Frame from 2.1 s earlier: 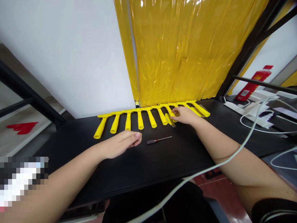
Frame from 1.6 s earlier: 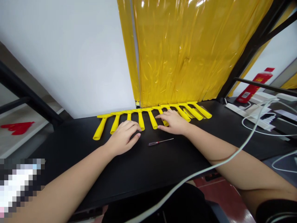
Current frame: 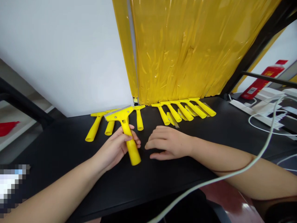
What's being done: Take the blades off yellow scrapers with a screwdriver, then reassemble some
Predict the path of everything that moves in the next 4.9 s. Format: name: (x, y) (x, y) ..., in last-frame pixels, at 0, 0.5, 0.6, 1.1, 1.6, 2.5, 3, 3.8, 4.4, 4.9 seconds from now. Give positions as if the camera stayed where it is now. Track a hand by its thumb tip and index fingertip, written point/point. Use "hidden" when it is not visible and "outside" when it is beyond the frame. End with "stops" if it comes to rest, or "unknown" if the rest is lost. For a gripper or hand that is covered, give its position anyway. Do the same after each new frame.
yellow scraper: (127, 131) (129, 140) (129, 140) (134, 148) (135, 150) (135, 150) (135, 150) (138, 151) (155, 146) (156, 147)
small red-handled screwdriver: (159, 148) (158, 150) (161, 154) (171, 120) (170, 120) (168, 120) (170, 119) (172, 116) (164, 126) (161, 125)
metal scraper blade: (117, 111) (139, 119) (140, 121) (150, 137) (151, 140) (152, 141) (152, 141) (155, 146) (164, 146) (165, 146)
left hand: (135, 136)/(134, 128) (138, 139)/(133, 135) (138, 140)/(133, 136) (140, 152)/(139, 147) (140, 152)/(140, 148) (140, 152)/(141, 148) (140, 153)/(140, 149) (140, 156)/(146, 149) (146, 152)/(157, 149) (147, 152)/(158, 150)
right hand: (150, 157)/(144, 149) (160, 153)/(155, 154) (164, 157)/(159, 158) (169, 125)/(166, 125) (174, 116)/(174, 113) (164, 123)/(162, 120) (165, 123)/(164, 119) (165, 118)/(164, 120) (160, 121)/(164, 125) (160, 121)/(159, 119)

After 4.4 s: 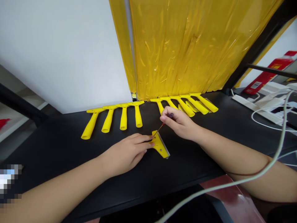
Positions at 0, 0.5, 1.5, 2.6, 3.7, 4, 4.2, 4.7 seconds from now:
small red-handled screwdriver: (164, 123) (161, 122) (159, 127) (160, 124) (163, 126) (161, 124) stops
right hand: (160, 117)/(164, 122) (160, 118)/(159, 116) (154, 129)/(160, 123) (161, 115)/(157, 112) (164, 105)/(165, 117) (163, 106)/(165, 116) (164, 106)/(165, 115) (161, 110)/(164, 117)

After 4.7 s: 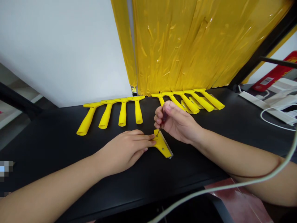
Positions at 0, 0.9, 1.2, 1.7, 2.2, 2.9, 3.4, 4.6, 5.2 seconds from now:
small red-handled screwdriver: (162, 123) (162, 123) (164, 122) (163, 122) (167, 121) (169, 133) (168, 137) (168, 136) (170, 139)
metal scraper blade: (168, 144) (167, 144) (167, 144) (167, 144) (166, 145) (169, 150) (167, 144) stops
right hand: (165, 105)/(167, 113) (164, 108)/(166, 115) (167, 102)/(165, 114) (167, 102)/(167, 112) (172, 99)/(171, 113) (167, 119)/(171, 127) (165, 133)/(176, 129) (167, 132)/(172, 129) (171, 141)/(178, 132)

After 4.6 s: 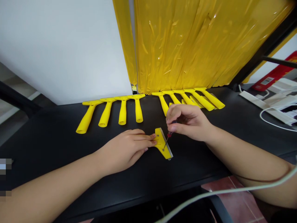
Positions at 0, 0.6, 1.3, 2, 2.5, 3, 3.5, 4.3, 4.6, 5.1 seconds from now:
metal scraper blade: (168, 144) (168, 144) (169, 148) (170, 150) (170, 150) (170, 149) (170, 150) (170, 148) (170, 146) (170, 146)
right hand: (168, 131)/(173, 128) (172, 140)/(179, 131) (169, 121)/(165, 132) (171, 124)/(171, 130) (171, 122)/(172, 132) (170, 122)/(169, 135) (172, 117)/(165, 139) (175, 115)/(173, 136) (175, 115)/(171, 125) (173, 112)/(174, 129)

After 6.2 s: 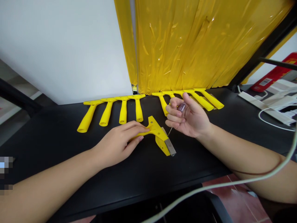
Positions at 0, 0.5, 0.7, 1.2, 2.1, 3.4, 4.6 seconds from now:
small red-handled screwdriver: (177, 117) (173, 118) (175, 115) (172, 129) (171, 138) hidden (168, 125)
left hand: (141, 138)/(150, 132) (141, 136)/(149, 131) (141, 136)/(149, 130) (140, 134)/(146, 128) (141, 135)/(148, 130) (140, 135)/(147, 129) (144, 142)/(153, 138)
right hand: (181, 90)/(177, 108) (171, 97)/(174, 112) (175, 93)/(178, 107) (166, 141)/(169, 137) (165, 150)/(160, 148) (164, 136)/(165, 137) (157, 132)/(156, 130)

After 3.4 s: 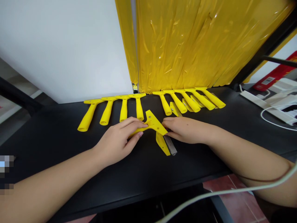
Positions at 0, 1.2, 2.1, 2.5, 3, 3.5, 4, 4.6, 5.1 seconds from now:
yellow scraper: (146, 126) (152, 133) (141, 121) stops
small red-handled screwdriver: hidden (169, 124) (169, 130) (162, 150) (168, 138) (174, 127) (174, 129) (177, 136) (177, 138)
metal scraper blade: (170, 145) (170, 145) (170, 145) (170, 145) (170, 145) (169, 142) (172, 141) (174, 147) (180, 152)
left hand: (141, 134)/(148, 128) (144, 142)/(154, 138) (135, 131)/(140, 125) (134, 129)/(138, 123) (134, 129)/(139, 124) (135, 129)/(139, 123) (135, 130)/(142, 126) stops
right hand: (164, 135)/(165, 136) (158, 131)/(157, 129) (161, 138)/(159, 137) (158, 157)/(152, 154) (158, 157)/(157, 159) (167, 135)/(164, 133) (171, 140)/(164, 129) (179, 162)/(167, 134) (185, 167)/(173, 138)

